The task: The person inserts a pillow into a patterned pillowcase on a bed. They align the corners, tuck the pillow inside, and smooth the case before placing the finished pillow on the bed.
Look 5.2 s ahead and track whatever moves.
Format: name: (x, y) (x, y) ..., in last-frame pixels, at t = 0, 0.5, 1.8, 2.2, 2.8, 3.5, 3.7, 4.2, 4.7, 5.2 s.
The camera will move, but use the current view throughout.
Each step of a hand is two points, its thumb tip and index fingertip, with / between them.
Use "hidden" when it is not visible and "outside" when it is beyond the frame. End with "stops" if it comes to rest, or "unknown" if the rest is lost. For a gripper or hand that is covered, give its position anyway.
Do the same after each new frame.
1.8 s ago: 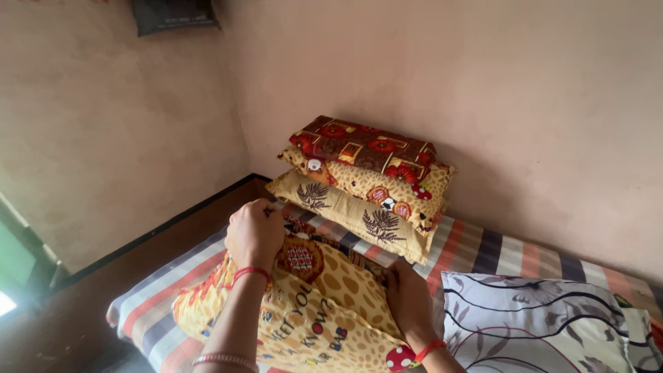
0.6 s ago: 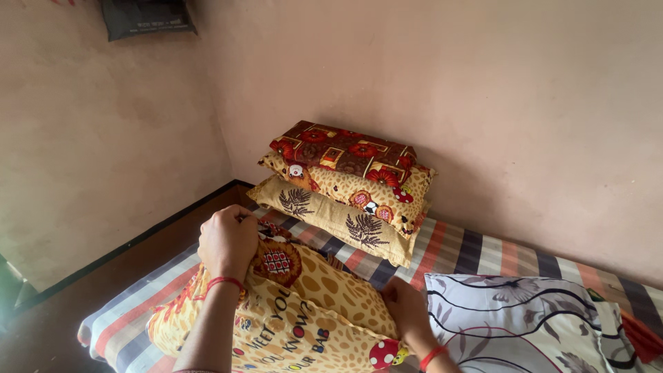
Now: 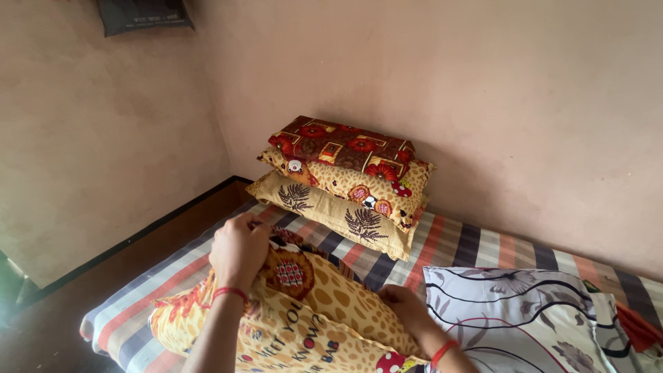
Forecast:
pillow in yellow spotted pillowcase with lettering: (282, 316) (298, 302) (320, 311) (320, 293) (300, 303) (294, 305) (298, 307) (296, 309) (309, 311) (317, 311)
left hand: (261, 226)/(261, 222) (230, 223)/(235, 219) (318, 267)/(303, 258) (334, 258)/(309, 261) (355, 281)/(332, 268) (366, 278)/(347, 280) (402, 277)/(394, 264) (409, 284)/(408, 273) (419, 264)/(419, 273) (418, 274)/(417, 286)
right hand: (378, 300)/(374, 303) (381, 235)/(371, 246) (377, 229)/(375, 229) (405, 220)/(413, 200) (413, 257)/(416, 270) (411, 262)/(417, 271) (409, 282)/(413, 283) (432, 291)/(426, 283) (432, 302)/(426, 288) (467, 330)/(450, 315)

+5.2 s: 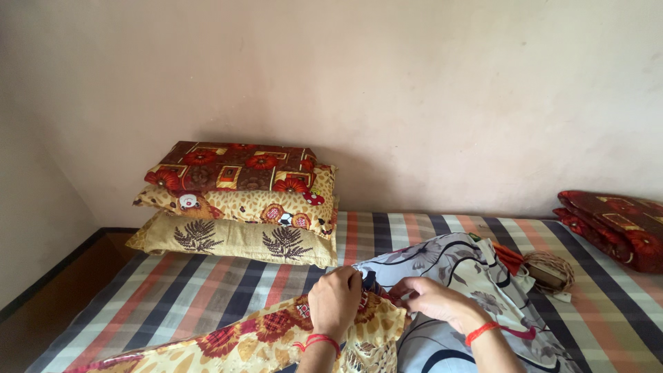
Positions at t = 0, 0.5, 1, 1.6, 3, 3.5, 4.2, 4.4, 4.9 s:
pillow in yellow spotted pillowcase with lettering: (264, 347) (269, 347) (270, 349) (270, 348) (268, 348) (261, 347) (261, 350) (245, 352) (230, 361)
left hand: (353, 272)/(355, 282) (361, 282)/(363, 286) (360, 286)/(356, 283) (357, 283)/(359, 279) (364, 292)/(348, 287) (359, 283)/(352, 283) (354, 277)/(352, 277) (339, 289)/(333, 287) (324, 277)/(325, 277)
right hand: (404, 306)/(388, 297) (379, 273)/(375, 272) (364, 273)/(357, 269) (375, 299)/(373, 282) (385, 295)/(389, 292) (376, 280)/(372, 281) (356, 291)/(357, 286) (364, 284)/(366, 281) (343, 285)/(343, 281)

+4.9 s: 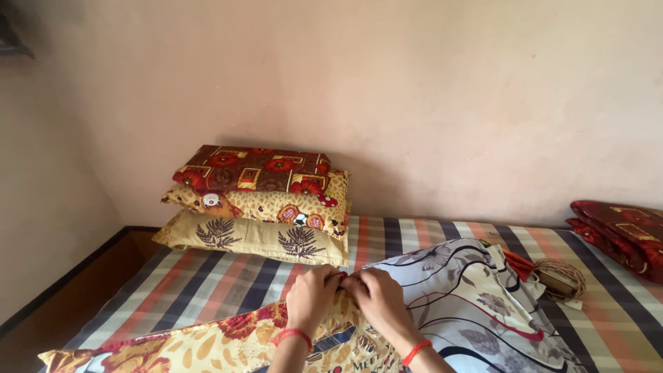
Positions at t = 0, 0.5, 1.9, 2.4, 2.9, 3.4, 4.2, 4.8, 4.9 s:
pillow in yellow spotted pillowcase with lettering: (249, 347) (242, 355) (253, 356) (256, 351) (264, 354) (265, 361) (261, 323) (267, 319) (274, 320)
left hand: (337, 273)/(338, 274) (311, 298)/(307, 300) (255, 303)/(251, 302) (237, 306)/(237, 305) (241, 314)/(240, 311) (196, 352)/outside (232, 314)/(236, 325) (249, 302)/(251, 318) (262, 294)/(263, 307)
right hand: (355, 281)/(354, 278) (337, 291)/(337, 277) (283, 303)/(287, 303) (281, 306)/(273, 304) (279, 298)/(281, 299) (270, 324)/(274, 320) (275, 287)/(276, 292) (273, 272)/(283, 279) (265, 272)/(279, 273)

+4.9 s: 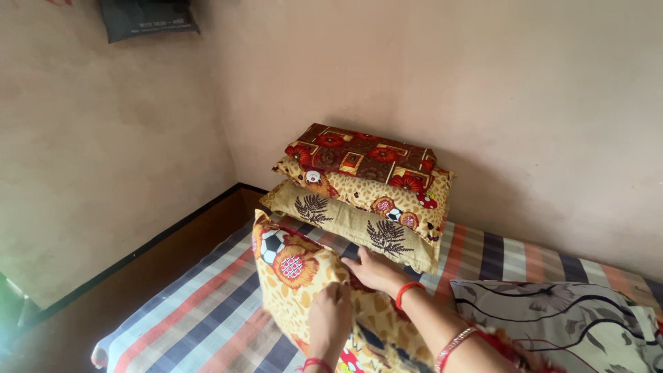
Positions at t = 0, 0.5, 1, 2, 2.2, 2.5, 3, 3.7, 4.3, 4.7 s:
pillow in yellow spotted pillowcase with lettering: (350, 313) (315, 337) (321, 334) (299, 327) (294, 324) (289, 320) (286, 321) (283, 328) (283, 311) (283, 300)
left hand: (344, 285)/(343, 297) (266, 285)/(268, 318) (262, 293)/(263, 303) (264, 308)/(264, 316) (260, 310)/(264, 317) (260, 310)/(270, 325) (257, 312)/(261, 310) (252, 310)/(250, 319) (270, 307)/(265, 310) (265, 293)/(263, 305)
right hand: (349, 262)/(362, 267) (315, 293)/(315, 302) (324, 270)/(330, 276) (301, 282)/(308, 286) (303, 285)/(306, 290) (292, 292)/(293, 288) (297, 279)/(302, 278) (279, 286)/(278, 283) (290, 277)/(288, 275) (294, 277)/(293, 278)

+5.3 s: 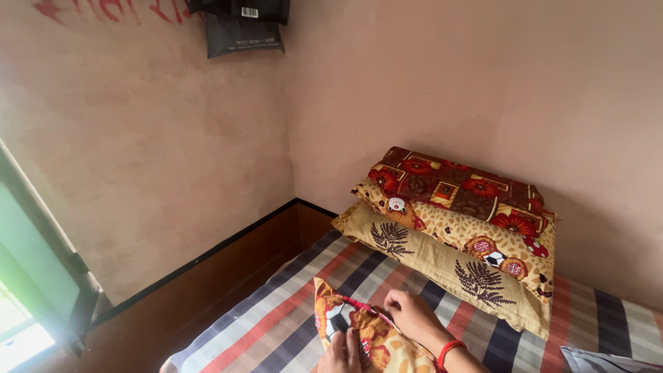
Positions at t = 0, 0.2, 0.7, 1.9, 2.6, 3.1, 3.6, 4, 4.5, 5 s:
pillow in yellow spotted pillowcase with lettering: (371, 342) (372, 344) (364, 335) (351, 321) (349, 321) (389, 311) (409, 272) (378, 277) (345, 289) (371, 288)
left hand: (351, 331)/(347, 342) (354, 329)/(353, 343) (341, 326)/(339, 332) (333, 315)/(331, 321) (339, 319)/(331, 317) (361, 282)/(369, 282) (389, 235)/(397, 237) (341, 215)/(334, 232) (326, 260)/(325, 265) (359, 269)/(362, 279)
right hand: (384, 302)/(387, 308) (358, 299)/(362, 301) (359, 295)/(365, 299) (358, 293)/(365, 298) (358, 291)/(361, 297) (382, 253)/(386, 280) (412, 185)/(408, 194) (399, 235)/(388, 259) (364, 247)/(369, 255) (383, 233)/(383, 255)

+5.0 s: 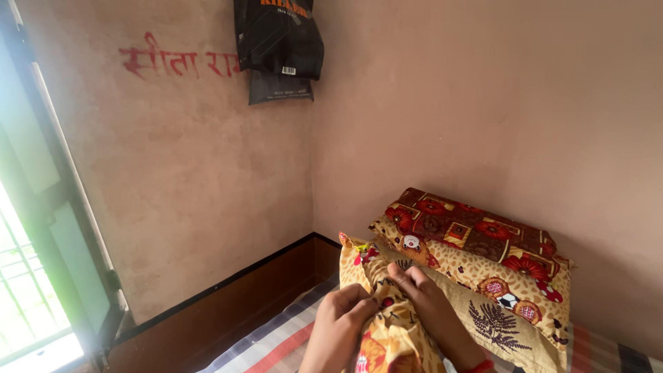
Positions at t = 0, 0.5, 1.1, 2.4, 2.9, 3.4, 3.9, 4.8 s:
pillow in yellow spotted pillowcase with lettering: (385, 321) (358, 327) (357, 326) (375, 341) (376, 353) (414, 371) outside (410, 353)
left hand: (375, 301)/(377, 311) (331, 293)/(324, 318) (326, 298)/(331, 299) (342, 320)/(351, 313) outside outside outside (399, 362)/(393, 372)
right hand: (399, 270)/(397, 291) (384, 302)/(376, 306) (381, 310)/(380, 308) (418, 330)/(414, 324) outside outside outside (432, 344)/(439, 345)

